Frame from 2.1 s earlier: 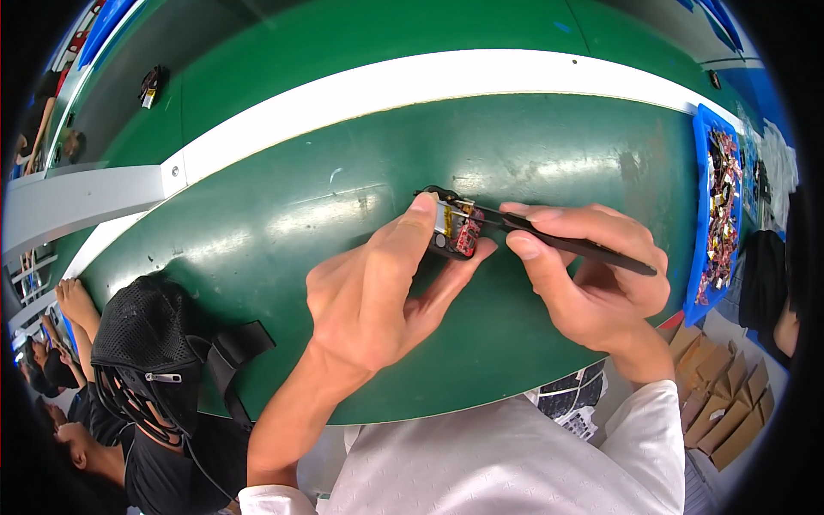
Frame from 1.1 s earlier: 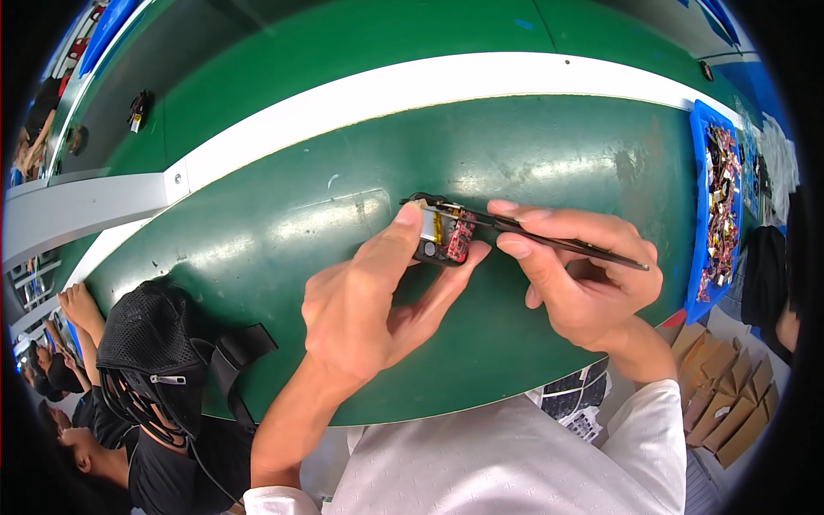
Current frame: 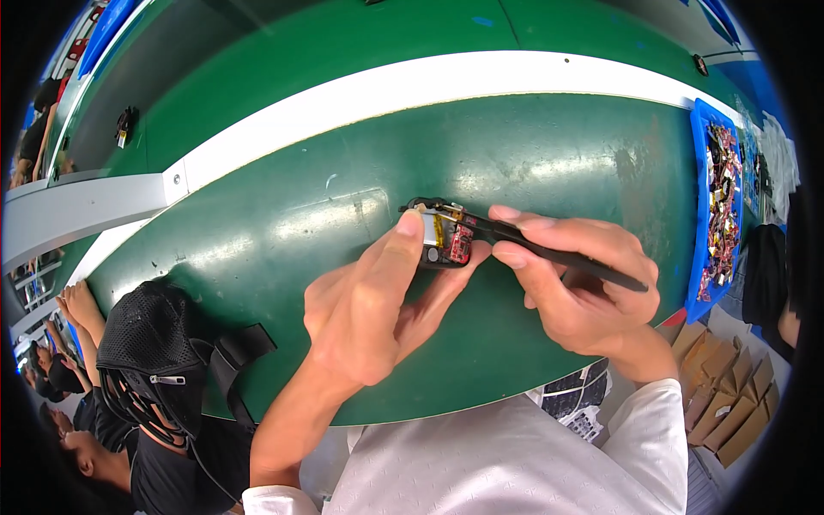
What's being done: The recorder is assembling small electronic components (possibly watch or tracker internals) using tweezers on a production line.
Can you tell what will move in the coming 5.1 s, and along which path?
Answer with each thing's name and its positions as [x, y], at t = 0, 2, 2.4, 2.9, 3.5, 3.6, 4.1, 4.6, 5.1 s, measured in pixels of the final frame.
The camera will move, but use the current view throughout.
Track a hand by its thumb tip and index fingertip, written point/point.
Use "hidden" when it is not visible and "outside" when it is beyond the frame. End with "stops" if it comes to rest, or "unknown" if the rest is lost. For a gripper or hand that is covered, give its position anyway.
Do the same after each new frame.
small black device with exposed battery and red circuit board: [440, 233] [443, 238] [443, 234] [443, 232] [446, 238] [445, 238] [448, 233] [460, 238] [447, 231]
black tweezers: [547, 251] [562, 240] [560, 230] [555, 237] [556, 228] [555, 233] [550, 204] [568, 179] [555, 222]
left hand: [455, 255]/[402, 213] [478, 259]/[391, 209] [470, 250]/[399, 210] [471, 248]/[401, 210] [476, 256]/[398, 214] [478, 256]/[396, 213] [465, 252]/[403, 213] [476, 252]/[419, 214] [472, 245]/[409, 210]
right hand: [504, 253]/[529, 224] [521, 242]/[532, 219] [528, 234]/[538, 207] [516, 242]/[528, 217] [522, 233]/[536, 212] [520, 233]/[536, 214] [522, 207]/[533, 202] [544, 183]/[557, 165] [515, 222]/[534, 204]

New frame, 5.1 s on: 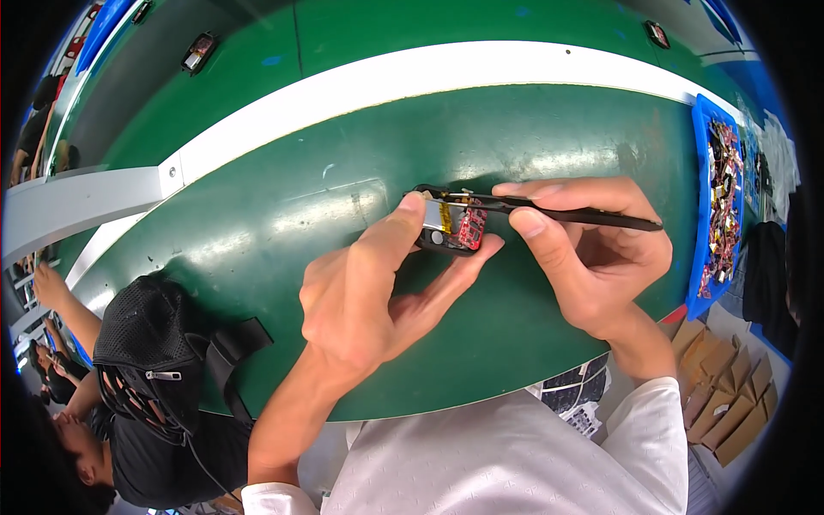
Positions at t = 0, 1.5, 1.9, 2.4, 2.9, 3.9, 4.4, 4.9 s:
black tweezers: [559, 214] [542, 203] [544, 209] [556, 216] [506, 219] [551, 199] [569, 171] [562, 217]
left hand: [474, 237]/[410, 200] [469, 231]/[395, 192] [468, 238]/[387, 196] [475, 240]/[405, 195] [460, 243]/[400, 187] [472, 237]/[405, 193] [465, 229]/[393, 185] [470, 230]/[402, 183]
right hand: [518, 213]/[538, 194] [511, 206]/[525, 189] [509, 210]/[523, 198] [519, 210]/[533, 207] [515, 230]/[524, 224] [519, 197]/[532, 199] [545, 174]/[557, 159] [522, 213]/[537, 193]

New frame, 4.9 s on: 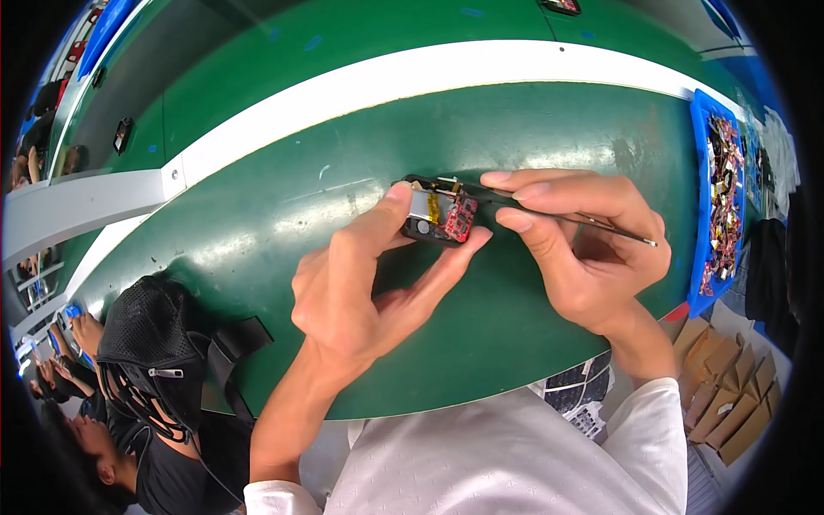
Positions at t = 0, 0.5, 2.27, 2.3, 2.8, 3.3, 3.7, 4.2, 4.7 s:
small black device with exposed battery and red circuit board: [438, 211] [440, 212] [434, 212] [434, 212] [434, 213] [461, 223] [472, 230] stops
black tweezers: [556, 214] [549, 216] [523, 264] [520, 268] [542, 278] [578, 190] [542, 222] stops
left hand: [465, 228]/[395, 183] [466, 229]/[400, 187] [458, 234]/[392, 185] [457, 233]/[392, 185] [456, 232]/[396, 192] [470, 245]/[434, 188] [462, 241]/[453, 184] [468, 243]/[475, 191] [470, 243]/[465, 188]
right hand: [516, 211]/[530, 191] [506, 206]/[519, 194] [503, 244]/[495, 215] [505, 247]/[494, 220] [517, 228]/[515, 214] [532, 177]/[517, 163] [489, 210]/[488, 193] [495, 211]/[495, 199] [496, 201]/[489, 192]

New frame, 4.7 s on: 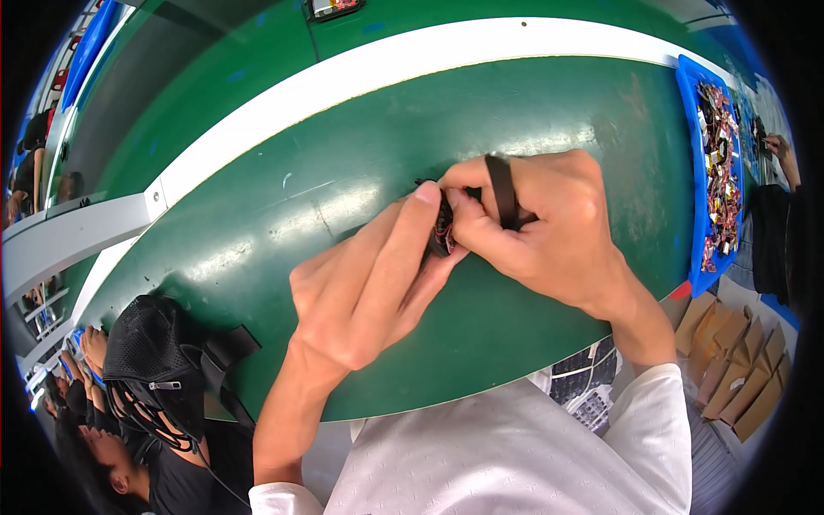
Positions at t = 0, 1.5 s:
small black device with exposed battery and red circuit board: [443, 223] [409, 200]
black tweezers: [507, 206] [536, 194]
left hand: [442, 238]/[421, 182] [428, 217]/[375, 158]
right hand: [462, 192]/[453, 184] [483, 203]/[500, 172]

